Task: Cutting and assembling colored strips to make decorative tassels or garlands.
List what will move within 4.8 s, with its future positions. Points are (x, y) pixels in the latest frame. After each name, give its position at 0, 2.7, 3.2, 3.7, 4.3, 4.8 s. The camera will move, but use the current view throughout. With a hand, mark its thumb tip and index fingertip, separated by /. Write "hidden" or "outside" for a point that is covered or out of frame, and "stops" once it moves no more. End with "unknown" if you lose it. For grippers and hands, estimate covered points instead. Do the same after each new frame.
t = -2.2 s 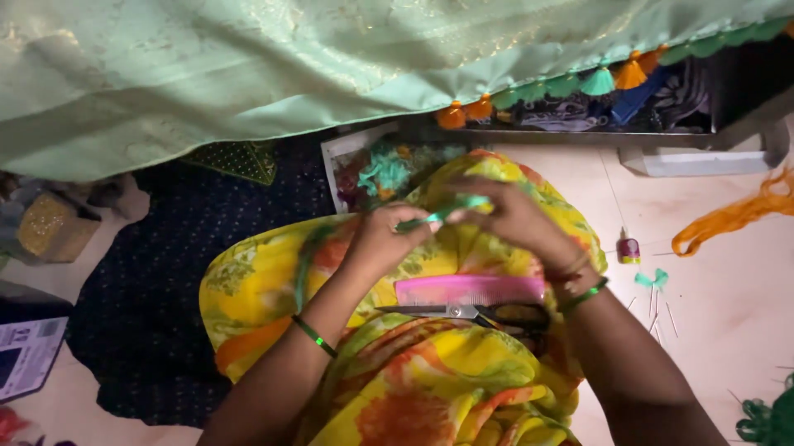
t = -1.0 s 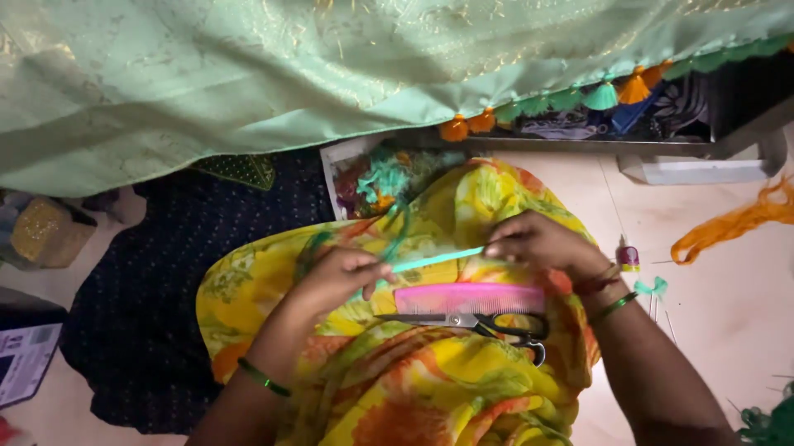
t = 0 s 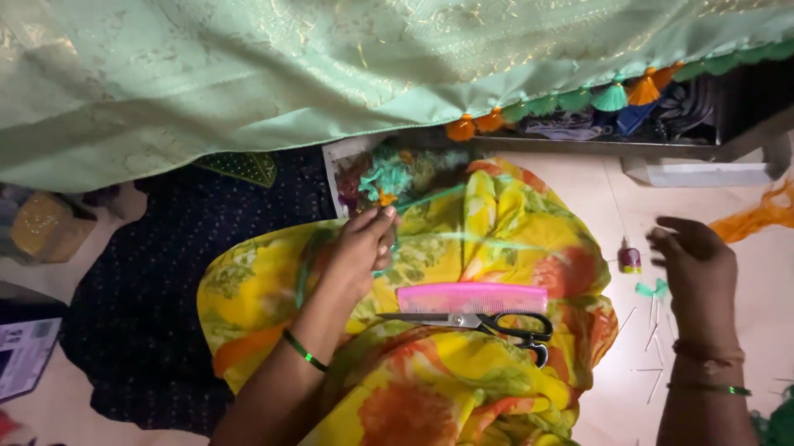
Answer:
mint green thread bundle: (387, 248) hidden (387, 191) (420, 235) (470, 272) (468, 275)
right hand: (649, 230)/(650, 221) (648, 147)/(661, 128) (539, 200)/(532, 181) (525, 236)/(521, 244) (619, 241)/(615, 237) (514, 318)/(511, 289)

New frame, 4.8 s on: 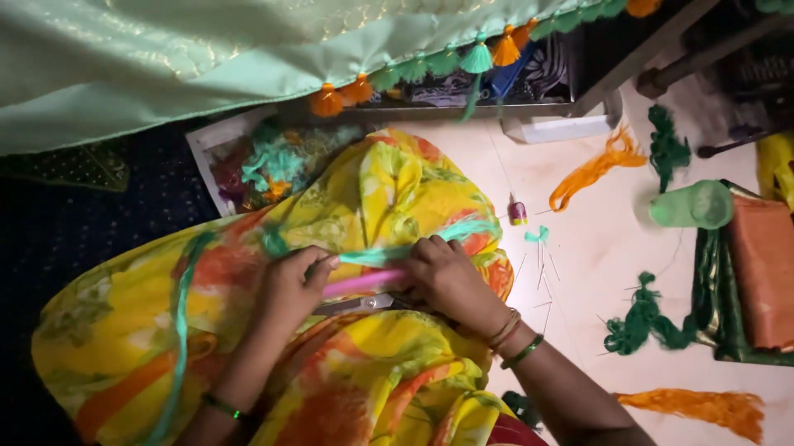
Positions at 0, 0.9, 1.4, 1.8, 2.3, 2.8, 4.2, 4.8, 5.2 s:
mint green thread bundle: (360, 258) (298, 209) (412, 212) (406, 211) (428, 226) (418, 231) (395, 245) (384, 253) (369, 232)
pink plastic comb: (378, 281) (392, 363) (557, 215) (479, 199) (507, 180) (463, 191) (505, 166) (498, 183) (484, 240)
left hand: (336, 258)/(329, 258) (303, 235)/(314, 232) (372, 208)/(380, 209) (406, 220)/(411, 224) (415, 223)/(411, 230) (411, 233)/(409, 242) (380, 241)/(380, 251) (364, 252)/(364, 262) (348, 242)/(348, 248)
right hand: (411, 291)/(403, 262) (337, 261)/(325, 234) (519, 196)/(512, 203) (511, 212)/(518, 197) (518, 205)/(521, 196) (505, 199)/(509, 187) (512, 202)/(515, 189) (524, 217)/(522, 198) (523, 251)/(514, 234)

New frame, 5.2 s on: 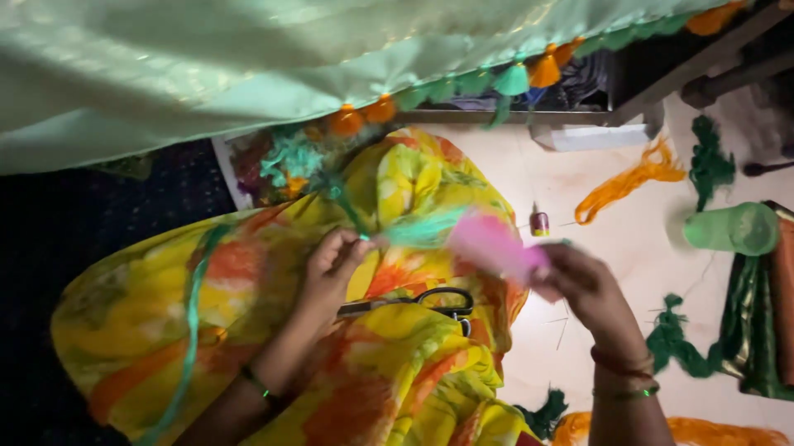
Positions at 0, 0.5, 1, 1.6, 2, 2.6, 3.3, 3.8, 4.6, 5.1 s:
mint green thread bundle: (385, 235) (314, 232) (223, 276) (208, 313) (223, 326) (183, 339) (141, 372) (129, 378) (133, 389) (173, 363)
pink plastic comb: (502, 251) (401, 261) stops
black-handled scissors: (409, 302) (409, 302) (409, 302) (409, 302) (409, 302) (409, 302) (460, 294) (369, 261) (427, 278) (432, 282)
left hand: (363, 244)/(363, 250) (295, 229)/(300, 229) (56, 283)/(119, 292) (88, 313)/(84, 304) (340, 271)/(341, 262) (315, 242)/(312, 237) (284, 212)/(280, 216) (277, 202)/(277, 206) (280, 202)/(263, 181) (309, 211)/(302, 210)
right hand: (542, 268)/(535, 249) (371, 249)/(366, 251) (379, 225)/(374, 231) (335, 226)/(336, 229) (378, 252)/(375, 258) (444, 268)/(437, 253) (474, 341)/(477, 330) (393, 314)/(397, 305) (458, 315)/(451, 292) (565, 273)/(571, 274)

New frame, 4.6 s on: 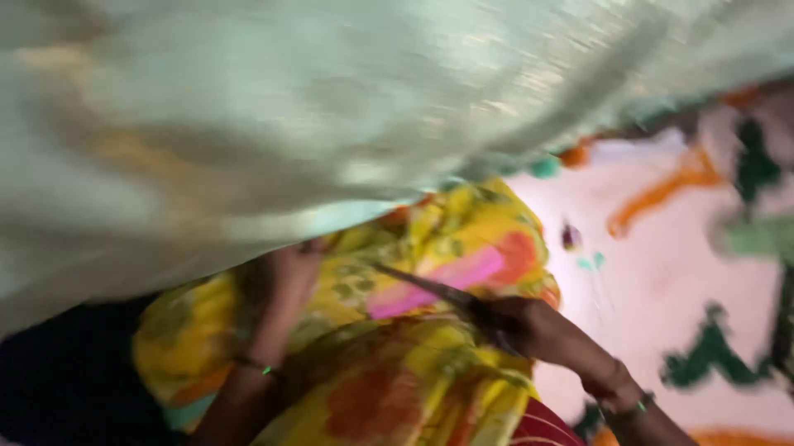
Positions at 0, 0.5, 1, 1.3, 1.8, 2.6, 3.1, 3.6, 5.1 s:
mint green thread bundle: (192, 413) (229, 387) (267, 361) (275, 347) (261, 350) (225, 380) (221, 386) (225, 383) (256, 363)
left hand: (317, 232)/(300, 215) (345, 240)/(338, 239) (367, 252)/(368, 251) (378, 261)/(378, 260) (381, 261)/(380, 258) (364, 267)/(368, 264) (364, 274)/(362, 273) (370, 273)/(373, 267) (373, 287)/(373, 277)
right hand: (491, 334)/(483, 311) (595, 288)/(601, 289) (564, 277)/(580, 268) (542, 283)/(548, 272) (550, 268)/(564, 254) (393, 288)/(387, 278) (389, 293)/(382, 282) (387, 294)/(382, 283) (406, 256)/(400, 247)

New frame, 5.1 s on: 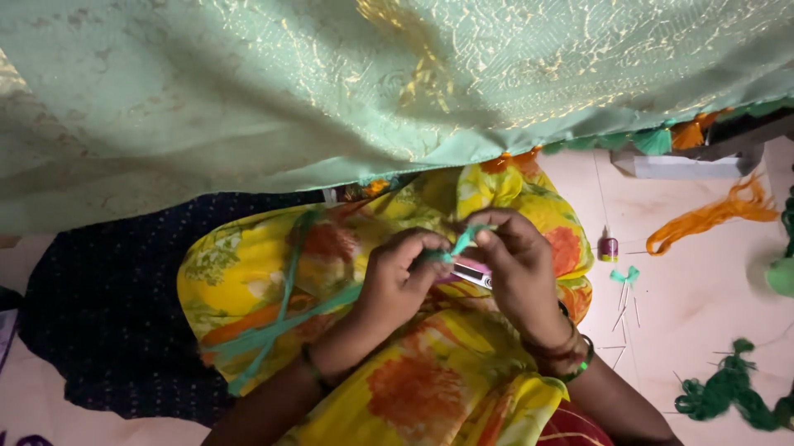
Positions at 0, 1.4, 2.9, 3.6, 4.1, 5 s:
mint green thread bundle: (316, 310) (375, 201) (538, 193) (570, 190) (520, 209) (525, 253)
long sewing needle: hidden (328, 228) hidden (645, 103) (599, 141) (465, 139)
left hand: (441, 258)/(443, 249) (313, 173)/(326, 176) (465, 256)/(456, 272) (442, 200)/(444, 159) (554, 141)/(575, 118) (503, 213)/(534, 217)
right hand: (482, 233)/(478, 223) (434, 228)/(434, 215) outside/(789, 3) (688, 54)/(714, 37) (637, 104)/(656, 84) (552, 186)/(543, 176)

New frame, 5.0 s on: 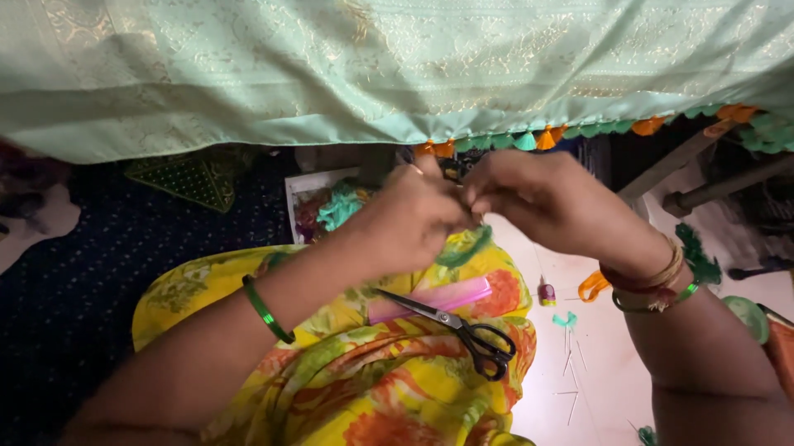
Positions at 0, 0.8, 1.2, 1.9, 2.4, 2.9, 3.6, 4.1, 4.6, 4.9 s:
mint green thread bundle: (465, 251) (361, 251) (172, 352) (164, 363) (288, 312) (331, 297) (318, 295) (149, 261) (118, 372) (167, 352)
mint green thread bundle: (275, 260) hidden hidden (247, 323) (351, 278) (352, 328) (346, 330) (407, 281) (505, 281) (465, 275)
long sewing needle: (416, 168) (285, 243) (240, 269) (224, 289) hidden hidden hidden outside hidden hidden
left hand: (449, 232)/(473, 234) (290, 304)/(293, 308) (122, 428)/(135, 432) (240, 324)/(243, 306) (267, 313)/(262, 311) (309, 328)/(313, 324) (324, 264)/(323, 258) outside (235, 303)/(232, 297) (391, 337)/(393, 271)
right hand: (482, 205)/(475, 197) (401, 195)/(401, 189) (267, 251)/(264, 245) (281, 303)/(266, 295) (401, 267)/(398, 269) (430, 321)/(424, 319) (461, 295)/(453, 283) (512, 245)/(505, 239) (528, 245)/(518, 239) (412, 337)/(393, 310)

